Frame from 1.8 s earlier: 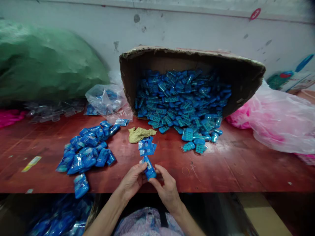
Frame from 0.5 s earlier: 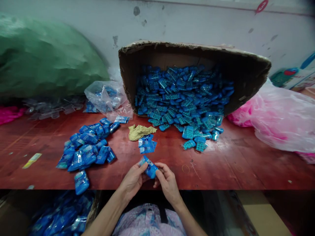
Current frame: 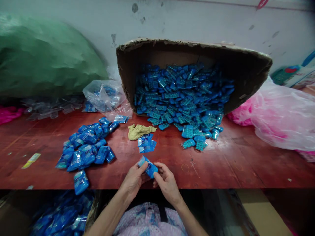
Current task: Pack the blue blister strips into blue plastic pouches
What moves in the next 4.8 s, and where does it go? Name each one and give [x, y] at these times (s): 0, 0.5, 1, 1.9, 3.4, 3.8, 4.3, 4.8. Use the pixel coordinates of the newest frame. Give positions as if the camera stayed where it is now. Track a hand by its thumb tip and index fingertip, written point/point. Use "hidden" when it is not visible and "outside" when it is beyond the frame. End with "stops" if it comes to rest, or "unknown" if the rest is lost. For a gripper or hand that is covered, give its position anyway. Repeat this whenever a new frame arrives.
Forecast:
filled blue plastic pouch: [149, 168] [150, 166] [147, 166] [147, 168] [149, 169] [149, 170] [149, 167] [145, 161]
left hand: [148, 162]/[149, 165] [145, 160]/[149, 163] [148, 163]/[148, 166] [150, 166]/[151, 169] [148, 164]/[149, 158] [149, 163]/[148, 167] [143, 158]/[143, 168] [147, 158]/[148, 158]
right hand: [154, 172]/[153, 165] [155, 170]/[155, 163] [153, 177]/[150, 166] [152, 174]/[151, 167] [155, 170]/[152, 168] [153, 172]/[151, 168] [149, 174]/[147, 162] [146, 173]/[148, 156]

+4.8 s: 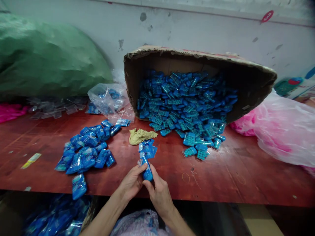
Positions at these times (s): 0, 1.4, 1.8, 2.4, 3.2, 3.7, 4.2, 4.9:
filled blue plastic pouch: [146, 167] [148, 173] [147, 173] [146, 173] [128, 168] [95, 146] stops
left hand: [148, 165]/[149, 165] [149, 166]/[150, 171] [147, 167]/[148, 172] [147, 170]/[149, 170] [129, 161]/[128, 159] [138, 135]/[134, 127] [140, 132]/[141, 129] [158, 117]/[153, 113]
right hand: [146, 181]/[149, 163] [147, 181]/[149, 166] [152, 175]/[151, 165] [150, 176]/[149, 173] [142, 171]/[141, 172] [150, 138]/[151, 130] [147, 149]/[145, 145] [169, 119]/[169, 113]

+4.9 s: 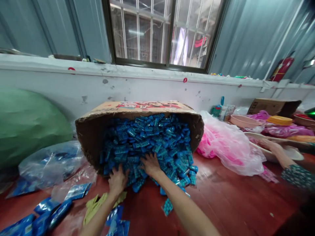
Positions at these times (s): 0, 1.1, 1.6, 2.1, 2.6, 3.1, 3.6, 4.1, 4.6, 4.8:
yellow cloth: [98, 205] [105, 207] [106, 208] [97, 217] [92, 219] [101, 214] stops
bunch of blue blister strips: [138, 172] [161, 203] stops
left hand: [127, 169]/[122, 164] [104, 210]/[103, 198] [103, 213]/[102, 201] outside outside outside outside outside outside outside
right hand: [140, 168]/[139, 160] [110, 216]/[108, 200] [122, 224]/[117, 211] outside/[109, 216] [100, 214]/[97, 211] outside outside outside outside outside

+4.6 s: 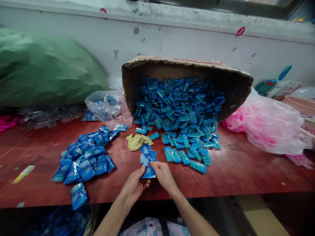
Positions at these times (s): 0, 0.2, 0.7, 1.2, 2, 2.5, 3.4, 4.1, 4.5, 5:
blue plastic pouch: [148, 170] [146, 170] [147, 165] [145, 167] [147, 165] [147, 165] [145, 166] [144, 169] [142, 167] [142, 164]
blue blister strip: [169, 154] [169, 154] [169, 154] [164, 153] [165, 157] [165, 157] [164, 159] [159, 167] [159, 167] [161, 165]
left hand: [147, 166]/[148, 170] [145, 167]/[146, 170] [146, 167]/[146, 169] [140, 169]/[142, 174] [144, 166]/[144, 171] [141, 169]/[142, 170] [139, 169]/[142, 170] [139, 169]/[142, 173] [138, 168]/[141, 171] [137, 167]/[140, 170]
right hand: [152, 162]/[155, 174] [150, 166]/[148, 166] [151, 167]/[149, 159] [166, 157]/[165, 154] [154, 165]/[152, 156] [155, 166]/[153, 158] [165, 155]/[167, 153] [163, 160]/[161, 158] [162, 163]/[163, 160] [166, 163]/[168, 160]

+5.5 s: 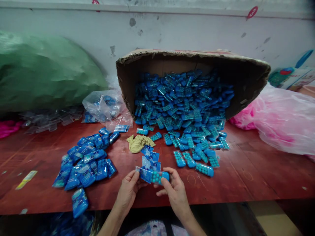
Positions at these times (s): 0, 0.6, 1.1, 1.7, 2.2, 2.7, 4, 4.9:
blue plastic pouch: [146, 175] [147, 177] [150, 177] [153, 183] [154, 177] [153, 177] [151, 179] [121, 179]
blue blister strip: [158, 178] [152, 182] [153, 182] [155, 186] [156, 179] [155, 180] [153, 180] [122, 180]
left hand: [141, 172]/[143, 173] [146, 171]/[148, 168] [148, 172]/[152, 169] [152, 182]/[158, 178] [155, 178]/[160, 178] [155, 179]/[159, 179] [152, 175]/[155, 173] [123, 175]/[125, 173]
right hand: [162, 176]/[163, 171] [154, 186]/[151, 173] [152, 192]/[153, 173] [155, 206]/[152, 170] [157, 187]/[155, 168] [157, 188]/[155, 167] [158, 185]/[158, 169] [132, 188]/[131, 172]

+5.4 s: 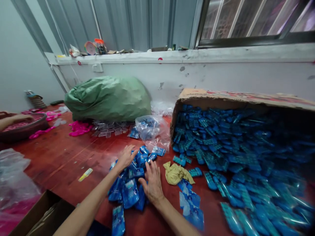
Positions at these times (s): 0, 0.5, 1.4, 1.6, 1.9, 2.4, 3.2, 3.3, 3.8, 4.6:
pile of filled blue pouches: [131, 178] [131, 179] [83, 220] outside outside outside hidden hidden hidden hidden
blue plastic pouch: hidden hidden hidden hidden hidden [192, 213] [192, 213] [192, 213] [193, 211] [190, 220]
right hand: [141, 179]/[145, 163] [148, 168]/[149, 159] outside/[74, 231] outside/[76, 228] [104, 195]/[107, 180] outside/[105, 225] [192, 190]/[189, 177] [184, 178]/[183, 169] [196, 202]/[194, 196] [195, 219]/[192, 211]

